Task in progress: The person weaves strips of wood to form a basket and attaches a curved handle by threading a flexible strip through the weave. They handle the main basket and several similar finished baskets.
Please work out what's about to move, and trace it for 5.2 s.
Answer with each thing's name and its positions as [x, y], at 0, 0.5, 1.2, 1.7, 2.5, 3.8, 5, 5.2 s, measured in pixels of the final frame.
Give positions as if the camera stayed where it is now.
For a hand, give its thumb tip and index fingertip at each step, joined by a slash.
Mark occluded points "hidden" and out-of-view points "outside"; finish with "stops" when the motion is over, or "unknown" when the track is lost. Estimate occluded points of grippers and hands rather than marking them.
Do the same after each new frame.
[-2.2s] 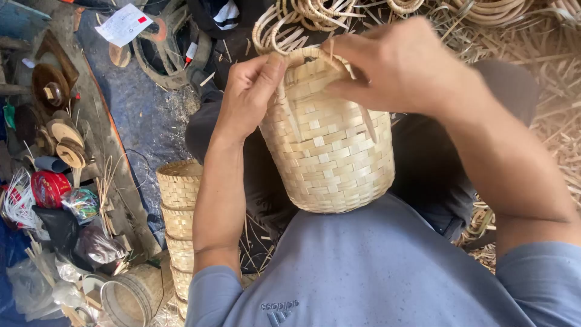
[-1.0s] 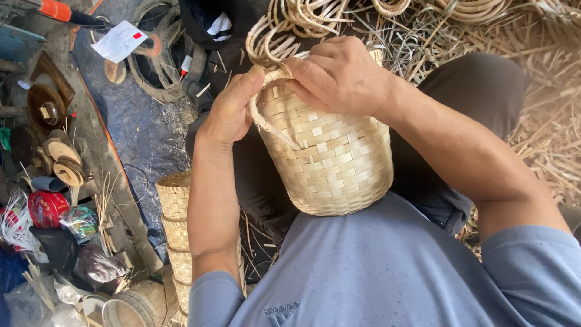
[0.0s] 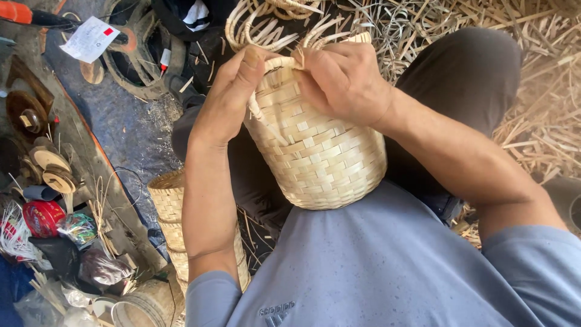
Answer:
woven bamboo basket: [320, 132] [316, 125] [294, 106] [302, 105] [314, 104] [309, 104] [304, 104] [315, 102]
curved rattan handle: [272, 67] [267, 55] [245, 161] [245, 155] [242, 138] [267, 167] [255, 144] [262, 164]
left hand: [252, 56]/[279, 62] [235, 50]/[259, 64] [236, 166]/[229, 161] [242, 155]/[235, 157] [286, 172]/[276, 159] [227, 130]/[264, 107] [259, 147]/[243, 130] [220, 185]/[221, 131]
right hand: [303, 69]/[306, 61] [326, 60]/[324, 24] [342, 36]/[328, 28] [345, 34]/[336, 33] [350, 18]/[335, 22] [338, 28]/[326, 30] [340, 33]/[330, 29] [340, 33]/[329, 33]

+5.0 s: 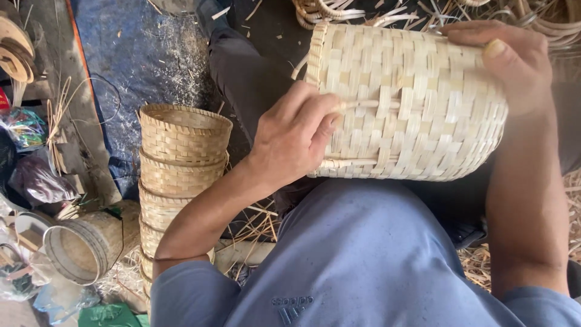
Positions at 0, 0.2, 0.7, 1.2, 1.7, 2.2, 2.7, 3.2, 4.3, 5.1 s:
woven bamboo basket: [404, 102] [407, 103] [387, 98] [400, 109] [405, 108] [406, 111] [402, 114] [391, 112] [331, 41] [515, 128]
curved rattan handle: [334, 118] [314, 139] [319, 132] [340, 127] [325, 124] [320, 121] [320, 154] [317, 152] [468, 17] hidden
left hand: [337, 123]/[330, 97] [294, 146]/[303, 86] [304, 131]/[294, 105] [330, 129]/[326, 126] [344, 181]/[341, 146] [348, 177]/[321, 156] [277, 119]/[291, 81] [315, 117]/[338, 107] [307, 55]/[313, 50] [209, 91]/[193, 85]
right hand: [490, 48]/[458, 38] [498, 49]/[460, 42] [484, 48]/[447, 38] [478, 54]/[450, 47] [490, 56]/[457, 46] [499, 50]/[461, 47] [504, 77]/[465, 54] [485, 67]/[451, 55] [485, 66]/[444, 62] unknown

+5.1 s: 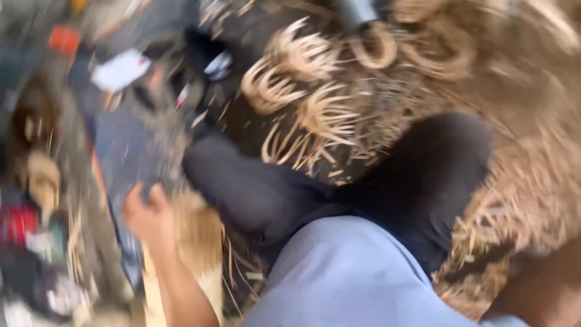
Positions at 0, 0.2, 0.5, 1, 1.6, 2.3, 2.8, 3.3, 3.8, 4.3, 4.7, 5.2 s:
woven bamboo basket: [407, 141] [435, 144] [471, 147] hidden hidden hidden hidden hidden hidden hidden hidden hidden
woven bamboo basket: [195, 227] [195, 227] [195, 227] [195, 227] [195, 227] [141, 271] [13, 268] [149, 97] [225, 70] [240, 84] [256, 75] [261, 59]
curved rattan handle: hidden hidden hidden hidden hidden [125, 220] [226, 170] [322, 121] [413, 75] [422, 35] [363, 44] [365, 44]
curved rattan handle: hidden hidden hidden hidden hidden [132, 237] [223, 178] [307, 125] [385, 75] [392, 72] [398, 70] [398, 70]
left hand: [156, 190]/[141, 189] [172, 225]/[135, 234] [189, 246]/[151, 255] [177, 242]/[132, 256] [192, 272]/[147, 288] [170, 282]/[137, 299] [101, 286]/[36, 326] [159, 133]/[112, 123] [161, 103]/[152, 101] [156, 103]/[166, 95] [177, 100]/[189, 92] [206, 111]/[185, 88]

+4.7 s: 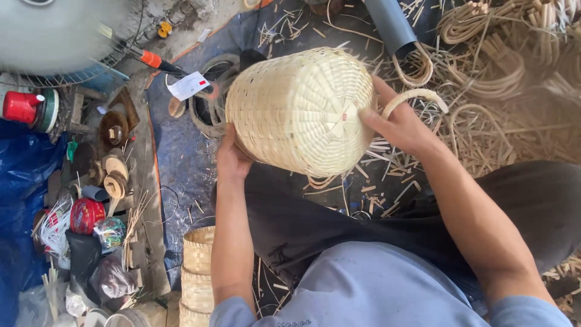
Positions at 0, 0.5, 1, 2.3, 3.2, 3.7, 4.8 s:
woven bamboo basket: [300, 114] [308, 99] [314, 93] [333, 184] stops
curved rattan handle: [416, 94] [421, 92] [416, 101] [327, 114] [328, 123] stops
left hand: [228, 125]/[241, 116] [251, 139]/[236, 115] [256, 129]/[250, 121] [313, 146]/[315, 115] [319, 154]/[311, 119] [321, 153]/[313, 115] [326, 163]/[313, 120]
right hand: [361, 112]/[366, 73] [377, 99]/[376, 80] [387, 97]/[381, 75] [335, 100]/[329, 100] [332, 127]/[326, 113] [326, 120]/[324, 110] [335, 122]/[330, 110]

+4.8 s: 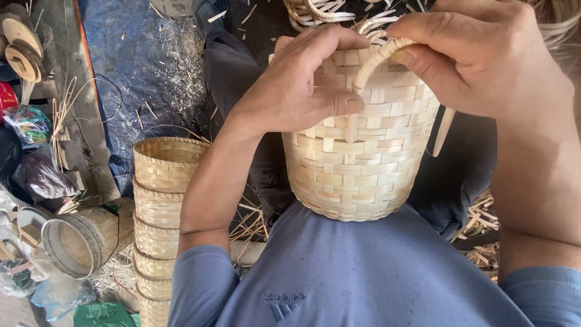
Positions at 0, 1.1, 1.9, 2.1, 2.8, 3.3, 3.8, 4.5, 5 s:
woven bamboo basket: [356, 136] [372, 134] [377, 134] [377, 131] [386, 139] [390, 142] [398, 143] [410, 149] [416, 160]
curved rattan handle: [386, 51] [389, 45] [396, 48] [392, 46] [406, 54] [341, 53] [341, 69] [419, 63] [426, 63]
left hand: [360, 113]/[362, 44] [359, 45]/[362, 35] [375, 43]/[377, 38] [376, 43]/[376, 37] [381, 46]/[389, 30] [343, 27]/[369, 41] [362, 41]/[382, 49] [444, 32]/[403, 63] [466, 27]/[408, 75]
right hand: [401, 56]/[401, 35] [401, 112]/[416, 26] [413, 141]/[438, 18] [390, 141]/[441, 18] [408, 91]/[439, 71] [376, 67]/[398, 43] [380, 72]/[406, 50] [423, 83]/[451, 60] [428, 88]/[464, 87]

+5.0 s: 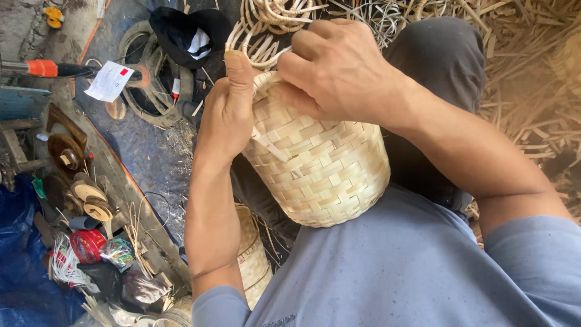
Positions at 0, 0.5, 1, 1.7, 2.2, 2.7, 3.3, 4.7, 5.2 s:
woven bamboo basket: [318, 150] [315, 145] [288, 84] [299, 134] [297, 136] [300, 123] [290, 124] [275, 98] [190, 125]
curved rattan handle: [263, 82] [283, 87] [218, 165] [253, 199] [238, 193] [248, 178] [268, 184] [229, 183] hidden
left hand: [232, 62]/[276, 89] [269, 59]/[255, 109] [197, 168]/[230, 146] [254, 202]/[242, 202] [267, 224]/[238, 197] [294, 200]/[275, 201] [281, 201]/[254, 170] [204, 186]/[206, 159] [120, 146]/[120, 126]
right hand: [289, 91]/[309, 74] [295, 97]/[316, 85] [339, 33]/[307, 11] [341, 34]/[320, 44] [326, 38]/[316, 44] [319, 23]/[310, 45] [310, 58]/[306, 66] [293, 32]/[289, 30] [322, 37]/[319, 32]

